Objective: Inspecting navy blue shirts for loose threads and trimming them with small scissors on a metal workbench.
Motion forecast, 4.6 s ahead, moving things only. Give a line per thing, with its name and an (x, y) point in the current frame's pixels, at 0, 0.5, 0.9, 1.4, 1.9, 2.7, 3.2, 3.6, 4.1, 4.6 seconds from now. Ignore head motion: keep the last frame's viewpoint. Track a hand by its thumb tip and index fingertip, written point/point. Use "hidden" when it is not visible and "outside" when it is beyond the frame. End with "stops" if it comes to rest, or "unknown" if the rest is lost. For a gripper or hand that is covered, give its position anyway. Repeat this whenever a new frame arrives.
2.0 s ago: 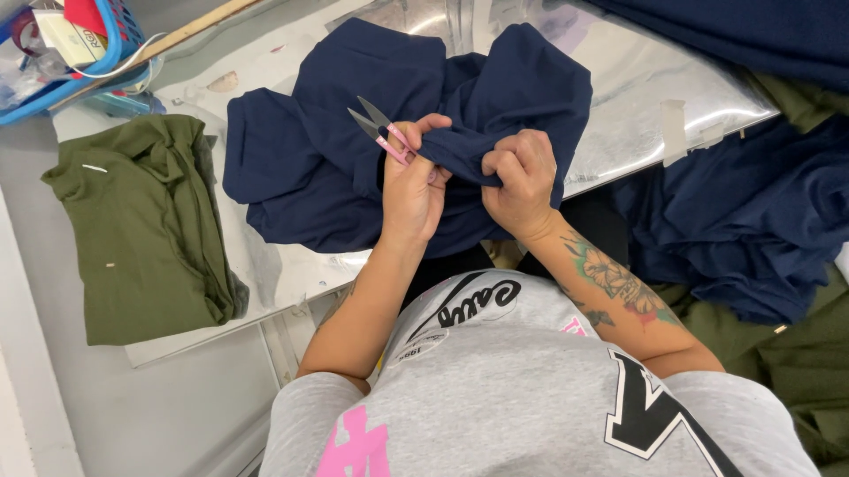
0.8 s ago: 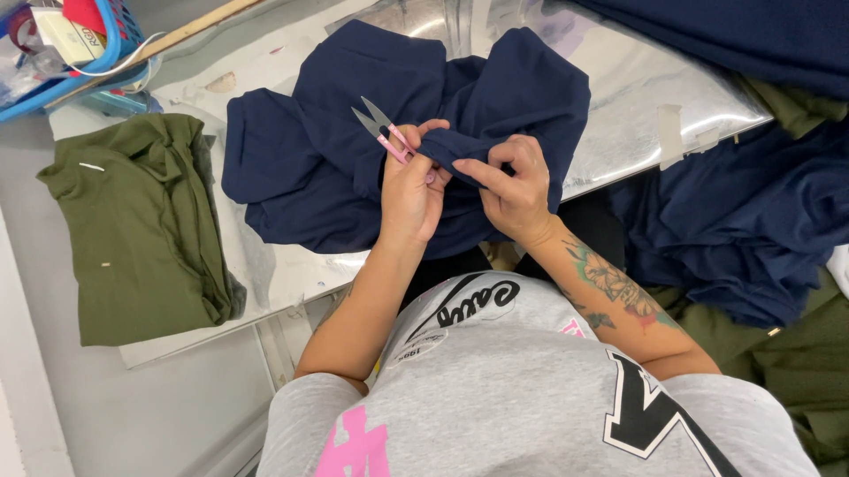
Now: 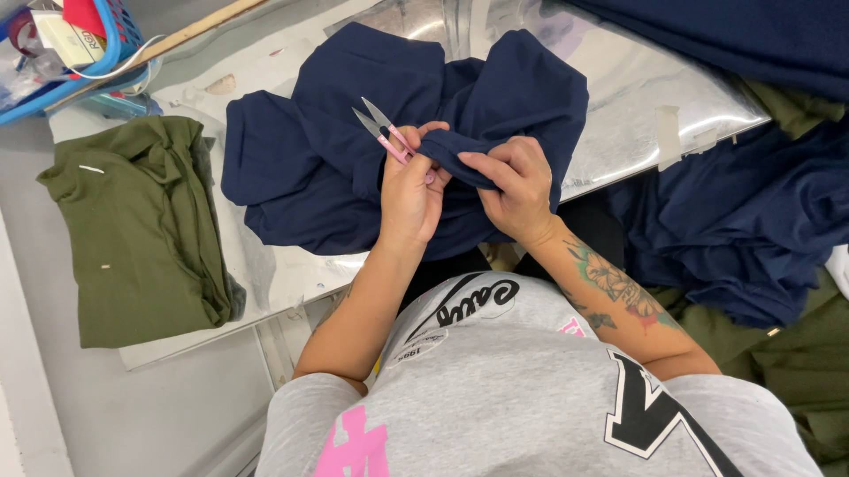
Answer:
pink thread snips: (387, 134) (389, 136) (389, 137) (411, 136) (431, 137) (299, 167) (233, 183) (250, 186) (247, 175) (206, 160)
navy blue shirt: (398, 134) (398, 135) (398, 135) (390, 149) (406, 148) (433, 140) (417, 141) (415, 136) (426, 138) (416, 137)
left hand: (438, 148)/(415, 146) (438, 148)/(417, 146) (438, 147)/(418, 147) (458, 144)/(441, 143) (464, 144)/(458, 133) (263, 287)/(284, 299) (243, 181)/(238, 176) (267, 180)/(266, 174) (266, 171)/(265, 175) (227, 151)/(232, 148)
right hand: (479, 158)/(463, 153) (479, 162)/(466, 160) (476, 160)/(472, 157) (503, 145)/(496, 132) (523, 135)/(515, 130) (581, 60)/(583, 55) (474, 77)/(472, 38) outside/(505, 4) (468, 139)/(490, 95) (501, 46)/(518, 23)

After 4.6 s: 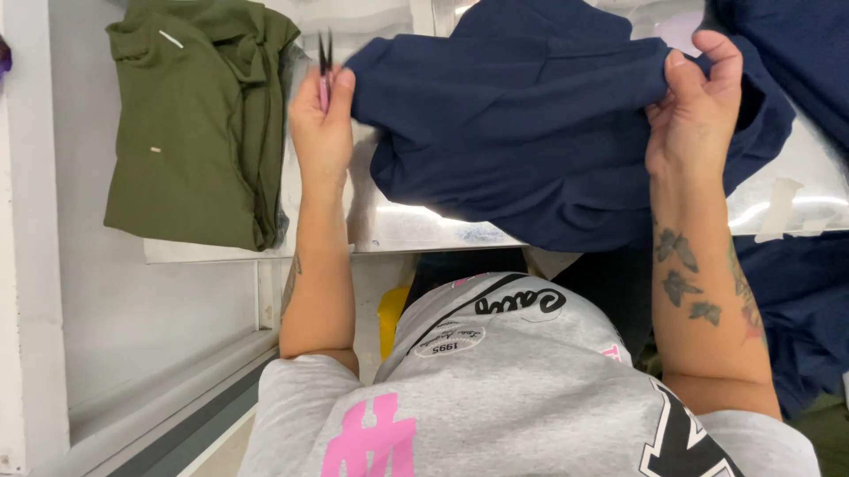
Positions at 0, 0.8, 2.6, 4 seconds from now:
pink thread snips: (325, 76) (436, 169) hidden (596, 198)
navy blue shirt: (544, 126) (591, 140) hidden (535, 73)
left hand: (352, 73)/(353, 71) (460, 181)/(468, 160) unknown
right hand: (671, 60)/(700, 42) (761, 174)/(773, 180) (724, 196)/(739, 166) (727, 134)/(743, 118)

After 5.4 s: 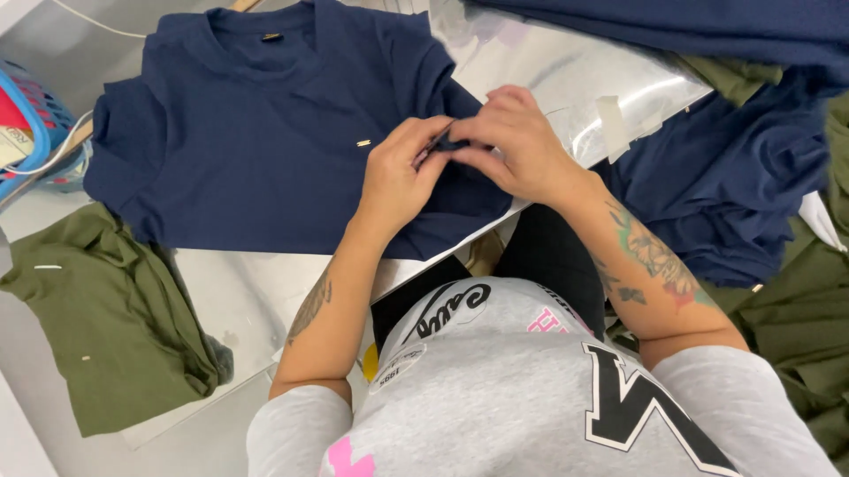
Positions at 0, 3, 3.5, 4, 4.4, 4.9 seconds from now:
pink thread snips: (435, 140) hidden outside outside (547, 2) (568, 68)
navy blue shirt: (690, 24) outside outside outside outside outside
left hand: (450, 151)/(456, 119) outside outside outside (579, 10)/outside (593, 78)/(603, 70)

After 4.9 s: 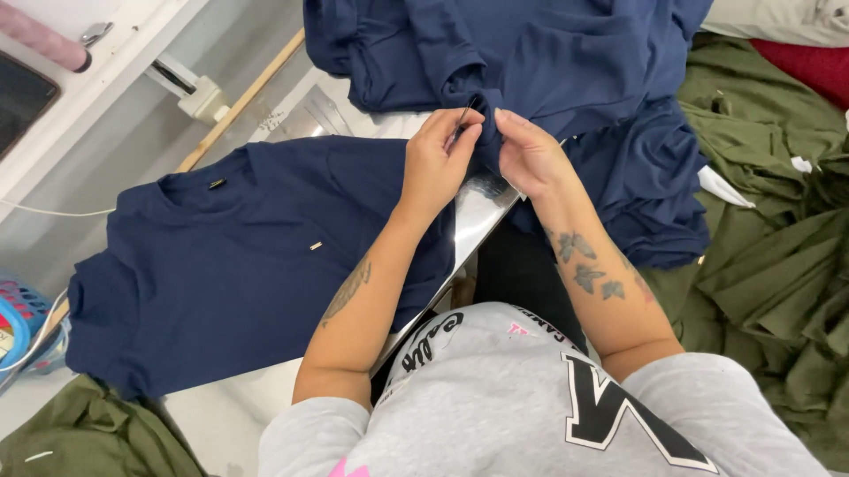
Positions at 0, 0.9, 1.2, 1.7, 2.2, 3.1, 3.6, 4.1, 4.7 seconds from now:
pink thread snips: (458, 126) (490, 131) (467, 123) (504, 128) (482, 131) (484, 116) (478, 113) (478, 132) (476, 135)
navy blue shirt: (511, 46) (526, 58) (526, 58) (531, 29) outside (521, 36) (520, 47) stops
left hand: (479, 127)/(483, 120) (485, 129)/(485, 123) (484, 127)/(486, 127) (497, 130)/(501, 123) (495, 133)/(497, 134) (511, 120)/(503, 99) (503, 128)/(498, 107) (506, 135)/(505, 134) (503, 142)/(500, 136)
right hand: (503, 113)/(493, 111) (492, 119)/(495, 127) (503, 117)/(499, 122) (504, 118)/(505, 119) (511, 115)/(509, 116) (520, 108)/(516, 102) (519, 112)/(521, 97) (526, 113)/(528, 101) (528, 112)/(528, 97)

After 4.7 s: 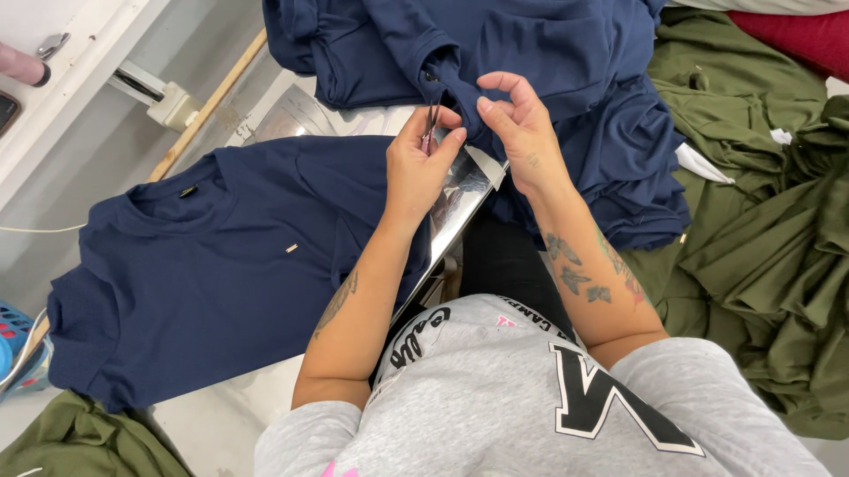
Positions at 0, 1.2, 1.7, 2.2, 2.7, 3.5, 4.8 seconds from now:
pink thread snips: (431, 129) (447, 152) (463, 172) (452, 163) (466, 169) (468, 173) (471, 177)
navy blue shirt: (467, 40) (465, 48) (464, 50) (482, 16) outside (475, 13) (465, 32)
left hand: (459, 133)/(455, 128) (452, 141)/(456, 139) (452, 147)/(460, 156) (464, 146)/(462, 148) (469, 145)/(484, 124) (472, 154)/(483, 134) (468, 154)/(477, 139)
right hand: (479, 102)/(480, 86) (498, 113)/(497, 124) (488, 124)/(489, 147) (486, 117)/(496, 115) (489, 121)/(493, 121) (480, 121)/(505, 134) (485, 117)/(503, 144)

